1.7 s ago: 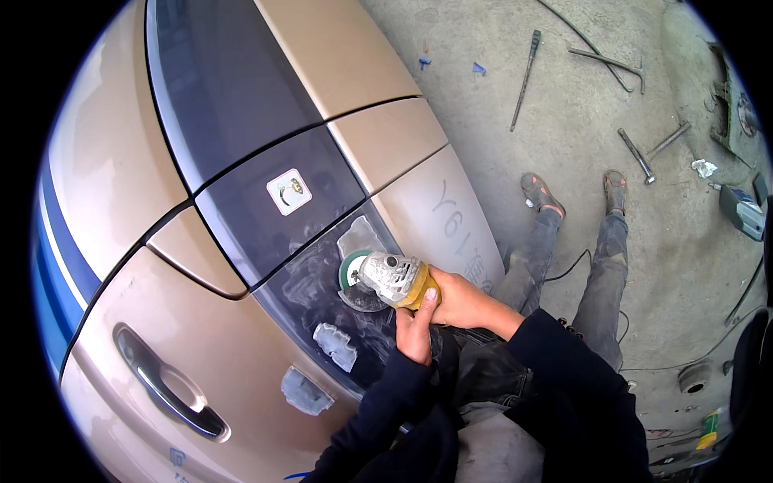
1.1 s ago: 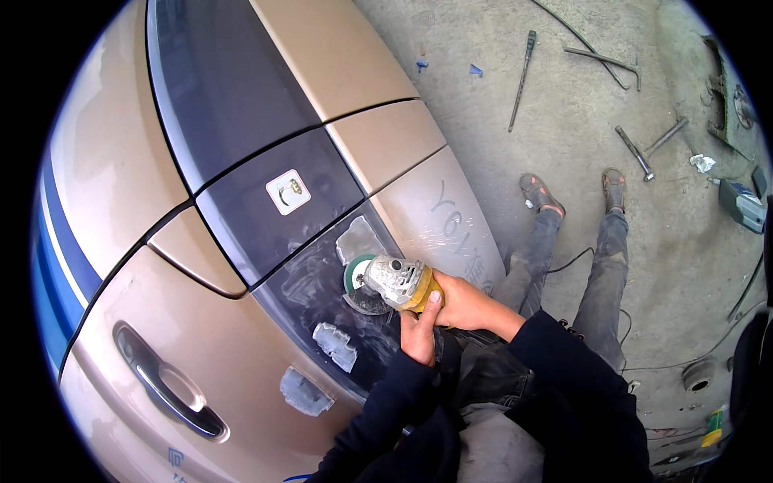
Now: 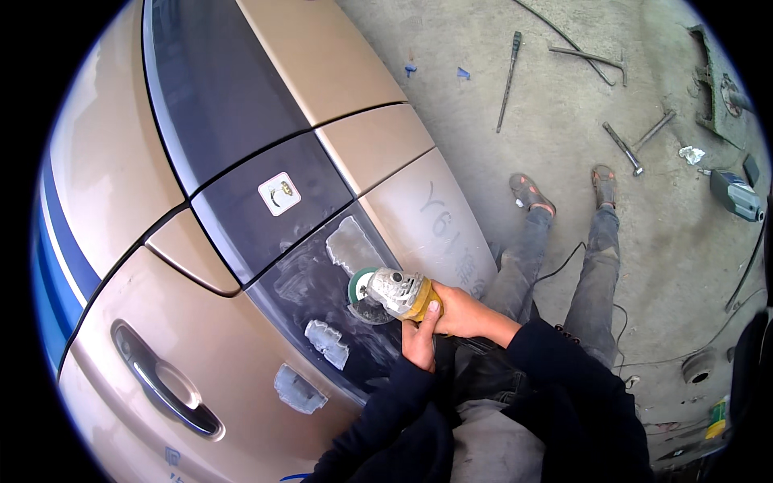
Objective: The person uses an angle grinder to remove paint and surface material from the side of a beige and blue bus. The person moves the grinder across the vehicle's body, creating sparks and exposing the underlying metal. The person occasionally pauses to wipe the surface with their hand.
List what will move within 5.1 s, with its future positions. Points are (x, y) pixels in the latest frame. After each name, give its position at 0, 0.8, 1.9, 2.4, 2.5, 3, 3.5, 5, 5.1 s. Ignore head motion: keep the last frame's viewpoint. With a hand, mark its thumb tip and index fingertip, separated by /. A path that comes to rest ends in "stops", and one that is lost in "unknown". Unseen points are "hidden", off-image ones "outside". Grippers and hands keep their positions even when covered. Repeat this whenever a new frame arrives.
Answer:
yellow angle grinder: (414, 299) (514, 235) (577, 286) (599, 303) (599, 303) (589, 308) (590, 307) (615, 311) (614, 310)
left hand: (431, 301)/(422, 288) (371, 250)/(347, 208) (370, 254)/(342, 212) (372, 304)/(341, 266) (344, 283)/(306, 248) (367, 281)/(328, 245) (330, 279)/(284, 250) (422, 356)/(412, 318) (416, 350)/(406, 311)
right hand: (419, 319)/(418, 284) (503, 262)/(510, 232) (567, 308)/(573, 276) (590, 328)/(595, 295) (591, 328)/(596, 296) (579, 333)/(585, 299) (579, 332)/(586, 299) (604, 335)/(611, 302) (604, 333)/(610, 301)

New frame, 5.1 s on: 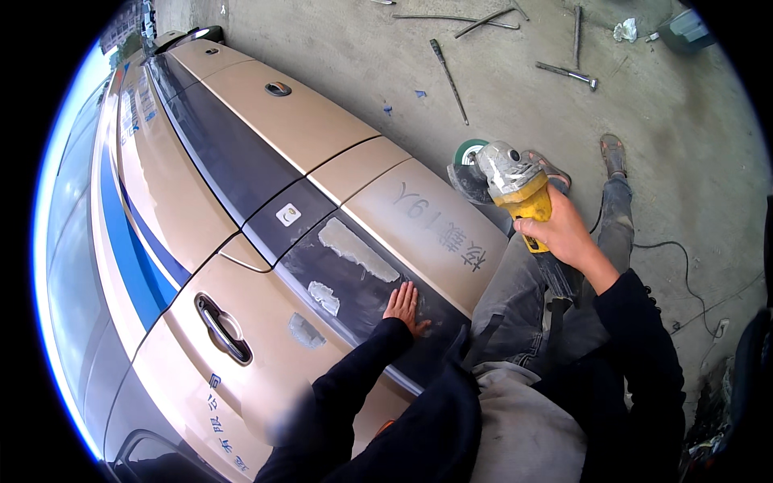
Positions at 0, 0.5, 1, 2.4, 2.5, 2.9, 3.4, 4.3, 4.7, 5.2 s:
yellow angle grinder: (525, 198) (506, 206) (503, 205) (394, 253) (393, 256) (386, 256) (394, 259) (380, 250) (384, 255) (377, 250)
right hand: (518, 224)/(523, 193) (502, 231)/(505, 200) (497, 230)/(500, 197) (400, 272)/(407, 250) (399, 274)/(405, 253) (393, 269)/(396, 251) (398, 271)/(400, 252) (384, 264)/(387, 245) (386, 266)/(389, 247) (380, 261)/(385, 244)

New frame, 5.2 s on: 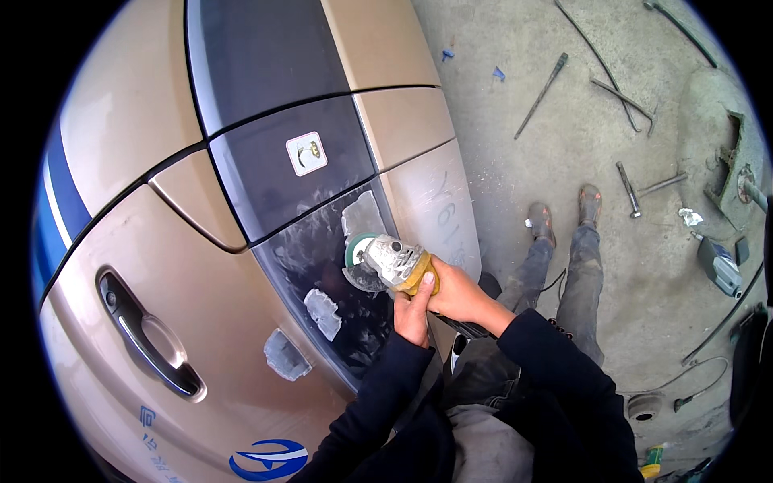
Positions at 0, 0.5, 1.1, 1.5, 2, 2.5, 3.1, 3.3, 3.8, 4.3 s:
yellow angle grinder: (412, 270) (408, 265) (406, 254) (407, 249) (404, 255) (403, 256) (396, 250) (402, 266) (408, 276) (400, 267)
left hand: (428, 276)/(424, 264) (425, 270)/(420, 256) (422, 263)/(416, 250) (422, 258)/(416, 244) (421, 260)/(414, 245) (419, 259)/(413, 245) (415, 260)/(410, 245) (418, 270)/(411, 254) (421, 281)/(417, 265) (417, 277)/(411, 260)
right hand: (416, 293)/(420, 265) (412, 289)/(415, 257) (409, 282)/(413, 249) (408, 277)/(413, 245) (408, 279)/(413, 247) (407, 279)/(412, 248) (403, 277)/(408, 249) (404, 288)/(409, 258) (409, 298)/(414, 269) (404, 293)/(409, 262)

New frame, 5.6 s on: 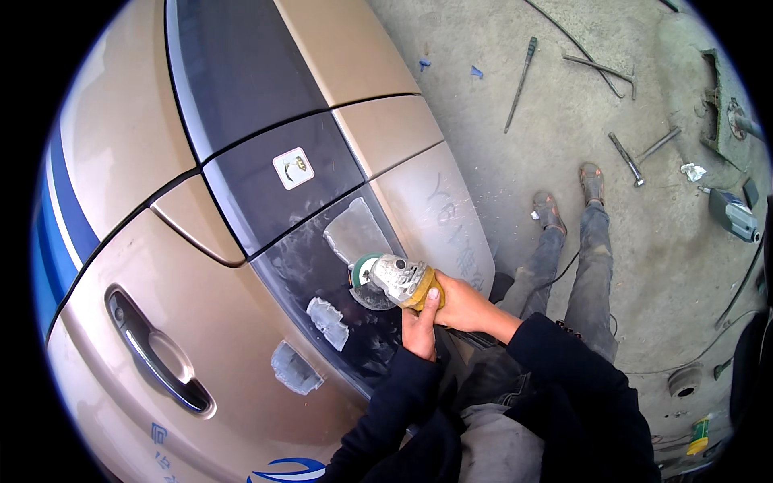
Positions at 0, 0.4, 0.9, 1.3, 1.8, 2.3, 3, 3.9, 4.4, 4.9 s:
yellow angle grinder: (417, 287) (419, 287) (433, 292) (431, 292) (434, 295) (424, 295) (429, 296) (534, 246) (556, 270) (575, 274)
left hand: (432, 292)/(424, 278) (435, 292)/(431, 279) (447, 294)/(438, 280) (446, 294)/(434, 280) (448, 298)/(436, 285) (441, 300)/(431, 287) (445, 301)/(437, 288) (357, 239)/(333, 190) unknown
right hand: (422, 308)/(425, 279) (426, 311)/(427, 277) (435, 312)/(437, 280) (433, 311)/(434, 280) (436, 317)/(435, 285) (430, 317)/(429, 285) (434, 319)/(435, 287) (521, 272)/(529, 242) (545, 294)/(552, 264) (564, 297)/(571, 266)

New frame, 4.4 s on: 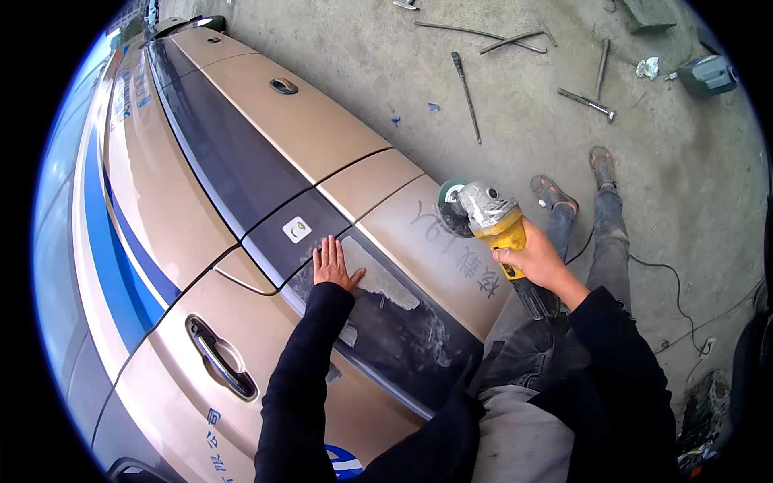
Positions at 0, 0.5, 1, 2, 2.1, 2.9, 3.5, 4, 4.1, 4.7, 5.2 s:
yellow angle grinder: (501, 229) (516, 224) (514, 217) (512, 225) (513, 226) (532, 222) (503, 241) (488, 250) (488, 250) (498, 244) (504, 240)
right hand: (496, 253)/(500, 227) (509, 247)/(513, 219) (508, 241)/(512, 213) (510, 249)/(509, 220) (510, 252)/(510, 224) (527, 249)/(527, 221) (501, 267)/(500, 236) (487, 275)/(484, 248) (488, 274)/(485, 248) (498, 270)/(495, 242) (503, 268)/(501, 238)

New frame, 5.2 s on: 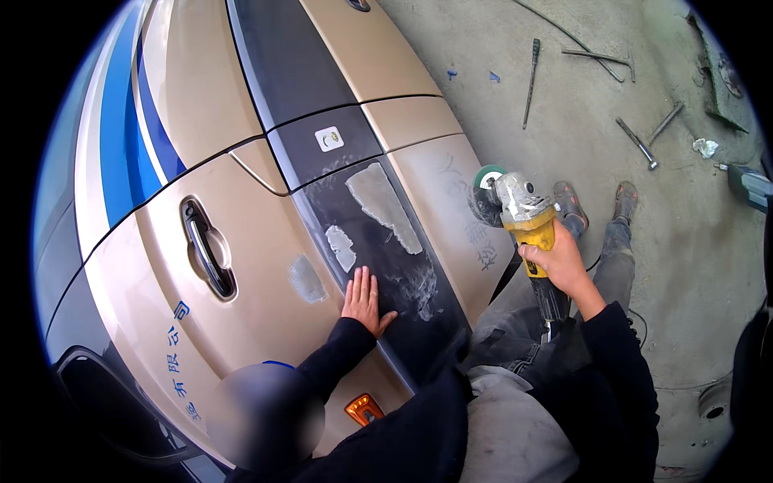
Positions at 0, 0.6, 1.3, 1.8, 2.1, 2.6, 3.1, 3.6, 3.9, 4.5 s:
yellow angle grinder: (531, 225) (417, 267) (400, 268) (404, 277) (409, 283) (405, 285) (405, 290) (411, 287) (412, 286) (409, 277)
left hand: (398, 313)/(375, 276) (426, 272)/(432, 262) (407, 272)/(415, 264) (408, 276)/(417, 267) (414, 284)/(420, 275) (413, 291)/(417, 280) (412, 295)/(416, 282) (418, 290)/(421, 280) (417, 289)/(422, 279) (418, 282)/(420, 272)
right hand: (521, 249)/(528, 222) (419, 286)/(428, 263) (405, 289)/(410, 263) (406, 290)/(414, 269) (411, 297)/(417, 275) (408, 303)/(415, 279) (407, 305)/(414, 284) (413, 302)/(420, 280) (414, 301)/(421, 280) (412, 295)/(418, 272)

